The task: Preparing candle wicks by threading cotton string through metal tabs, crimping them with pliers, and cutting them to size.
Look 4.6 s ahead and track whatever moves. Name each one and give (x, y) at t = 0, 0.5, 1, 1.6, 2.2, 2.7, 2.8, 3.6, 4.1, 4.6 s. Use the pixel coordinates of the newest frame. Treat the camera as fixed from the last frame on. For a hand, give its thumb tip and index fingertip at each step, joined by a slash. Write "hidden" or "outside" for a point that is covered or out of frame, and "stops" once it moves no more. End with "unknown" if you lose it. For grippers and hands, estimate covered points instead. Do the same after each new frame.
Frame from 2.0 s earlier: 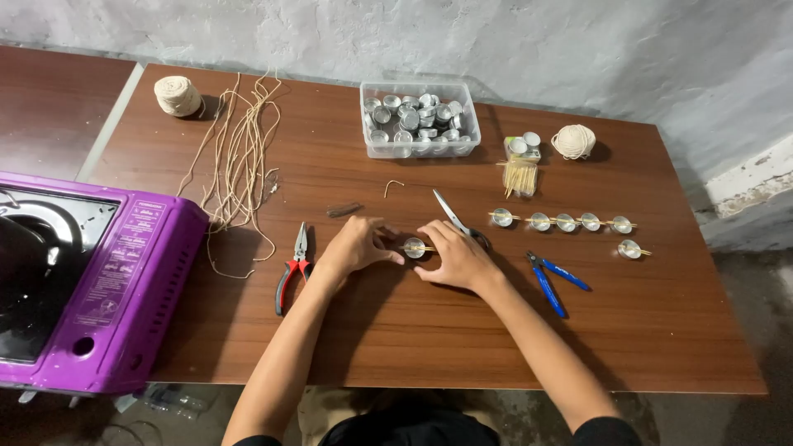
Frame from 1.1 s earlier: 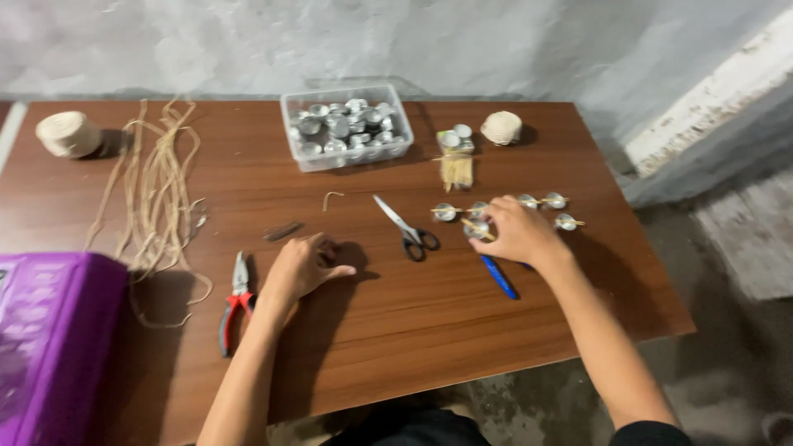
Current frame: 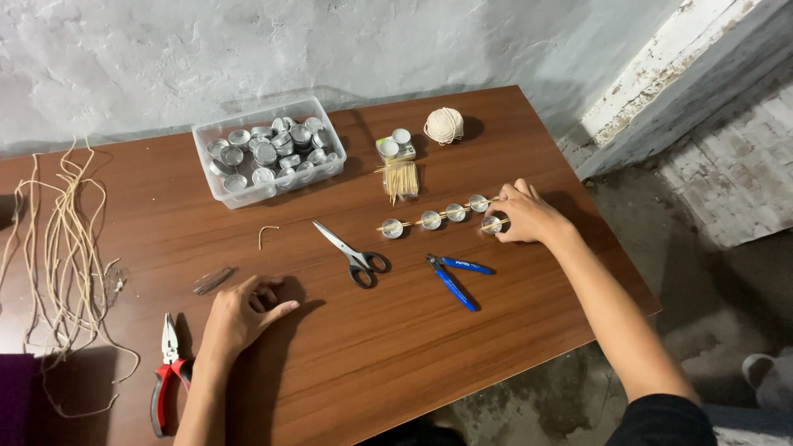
empty metal tealight cup: hidden hidden hidden hidden hidden hidden hidden hidden (269, 165) (295, 254)
left hand: (293, 309)/(279, 285) (290, 314)/(274, 290) (289, 314)/(274, 291) (290, 314)/(275, 291) (288, 315)/(275, 292) (286, 313)/(273, 291) (285, 312)/(271, 290) (299, 291)/(284, 296) (301, 296)/(288, 299) (256, 284)/(250, 276)
right hand: (498, 239)/(491, 217) (498, 232)/(498, 220) (494, 226)/(497, 225) (495, 225)/(495, 210) (473, 216)/(469, 196) (472, 220)/(468, 192) (465, 218)/(463, 183) (294, 163)/(280, 151) (270, 174)/(258, 157) (290, 269)/(268, 254)

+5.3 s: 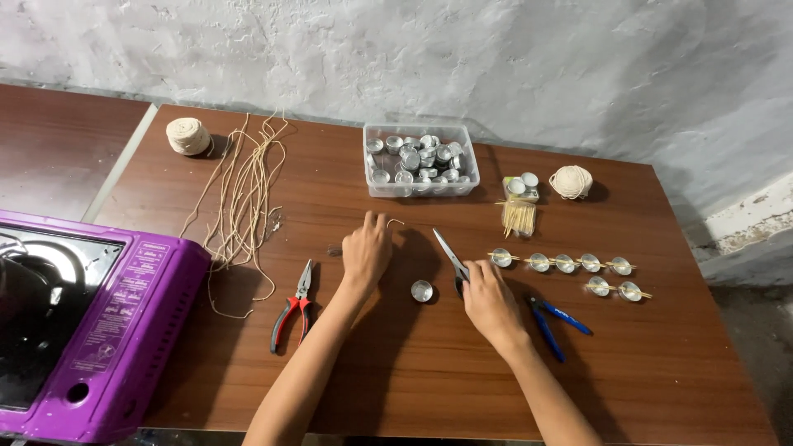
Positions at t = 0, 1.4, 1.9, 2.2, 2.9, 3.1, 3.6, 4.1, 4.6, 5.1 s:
black-handled scissors: (460, 268) (442, 262) (443, 263) (446, 260) (460, 251) (474, 264) (468, 264) stops
short piece of cotton wick: (395, 222) (430, 235) (433, 238) (438, 236) (411, 227) (404, 224) (385, 217) stops
small dark wire coil: (335, 251) (335, 251) (335, 251) (335, 251) (335, 251) (335, 251) (335, 251) (335, 251) (335, 251) (358, 229)
red-handled needle-nose pliers: (299, 302) (299, 302) (299, 302) (299, 302) (299, 302) (299, 302) (299, 302) (300, 298) (320, 299) (320, 299)
left hand: (387, 235)/(383, 226) (428, 237)/(425, 229) (431, 242)/(430, 235) (436, 241)/(436, 235) (395, 214)/(396, 208) (389, 216)/(388, 215) (367, 240)/(368, 229) (318, 303)/(290, 294) (328, 272)/(306, 257) (355, 238)/(353, 234)
right hand: (465, 284)/(465, 264) (431, 284)/(431, 277) (436, 286)/(437, 284) (440, 284)/(438, 280) (452, 276)/(458, 260) (472, 290)/(480, 273) (468, 287)/(477, 274) (444, 257)/(446, 255) (442, 260)/(445, 257) (436, 256)/(437, 245)

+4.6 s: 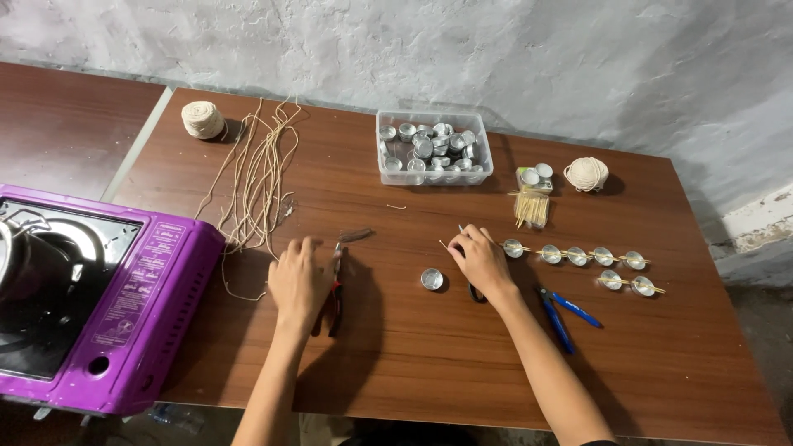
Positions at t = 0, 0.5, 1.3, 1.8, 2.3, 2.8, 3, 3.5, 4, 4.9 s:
blue-handled wire cutters: (563, 312) (563, 312) (563, 312) (563, 312) (563, 312) (558, 312) (559, 318) (464, 300) (459, 297) (465, 275)
small dark wire coil: (356, 235) (369, 218) (420, 235) (414, 241) (417, 245) (421, 249) (421, 249) (431, 259) (432, 259) (423, 254)
left hand: (339, 259)/(317, 244) (366, 226)/(363, 223) (433, 240)/(430, 232) (425, 250)/(424, 241) (429, 255)/(426, 245) (431, 255)/(429, 248) (432, 257)/(431, 249) (438, 264)/(440, 254) (440, 263)/(441, 255) (432, 256)/(435, 250)
right hand: (452, 251)/(455, 249) (447, 247)/(448, 236) (434, 250)/(431, 241) (440, 247)/(441, 244) (505, 293)/(530, 268) (553, 325)/(574, 306) (568, 316)/(545, 305) (464, 289)/(441, 301) (458, 284)/(437, 299) (458, 279)/(461, 280)

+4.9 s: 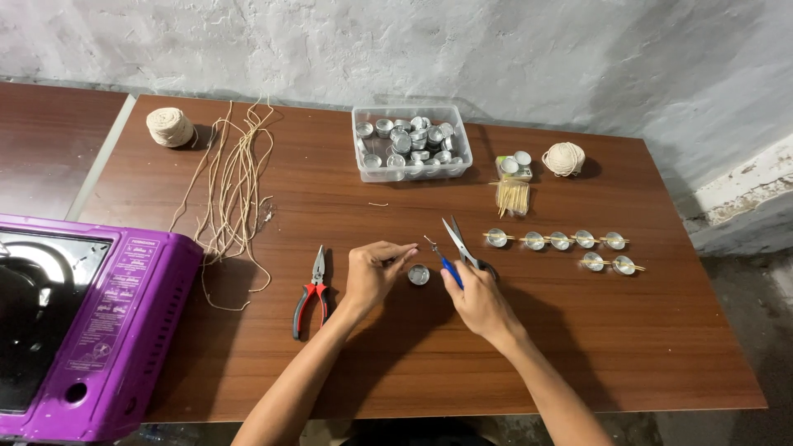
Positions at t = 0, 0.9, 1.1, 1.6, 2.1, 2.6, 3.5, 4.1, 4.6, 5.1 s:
blue-handled wire cutters: (450, 269) (515, 307) (534, 300) stops
small dark wire coil: (406, 250) hidden hidden (346, 236) stops
left hand: (417, 252)/(419, 245) (362, 230)/(354, 233) (363, 228)/(345, 231) (322, 272)/(288, 267) (334, 304)/(301, 291) (419, 301)/(414, 286) (425, 291)/(419, 294) (389, 314)/(380, 320) stops
right hand: (444, 273)/(447, 273) (511, 324)/(522, 290) (524, 311)/(545, 286) (478, 322)/(484, 315) (456, 326)/(460, 325) (445, 306)/(450, 311) (436, 293)/(430, 293) (481, 236)/(479, 238) (507, 216)/(500, 210) (504, 213)/(501, 210)

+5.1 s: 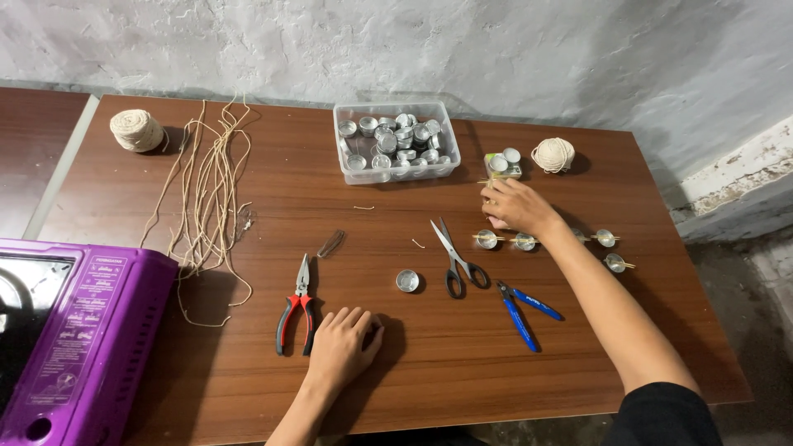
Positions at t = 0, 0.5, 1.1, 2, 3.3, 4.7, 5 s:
left hand: (378, 326)/(367, 332) (380, 324)/(367, 332) (380, 324)/(367, 331) (379, 324)/(368, 331) (419, 271)/(419, 267) (417, 280)/(416, 277) (415, 279)/(415, 275)
right hand: (493, 214)/(490, 211) (510, 210)/(506, 209) (503, 214)/(498, 210) (503, 200)/(486, 208) (417, 271)/(413, 268) stops

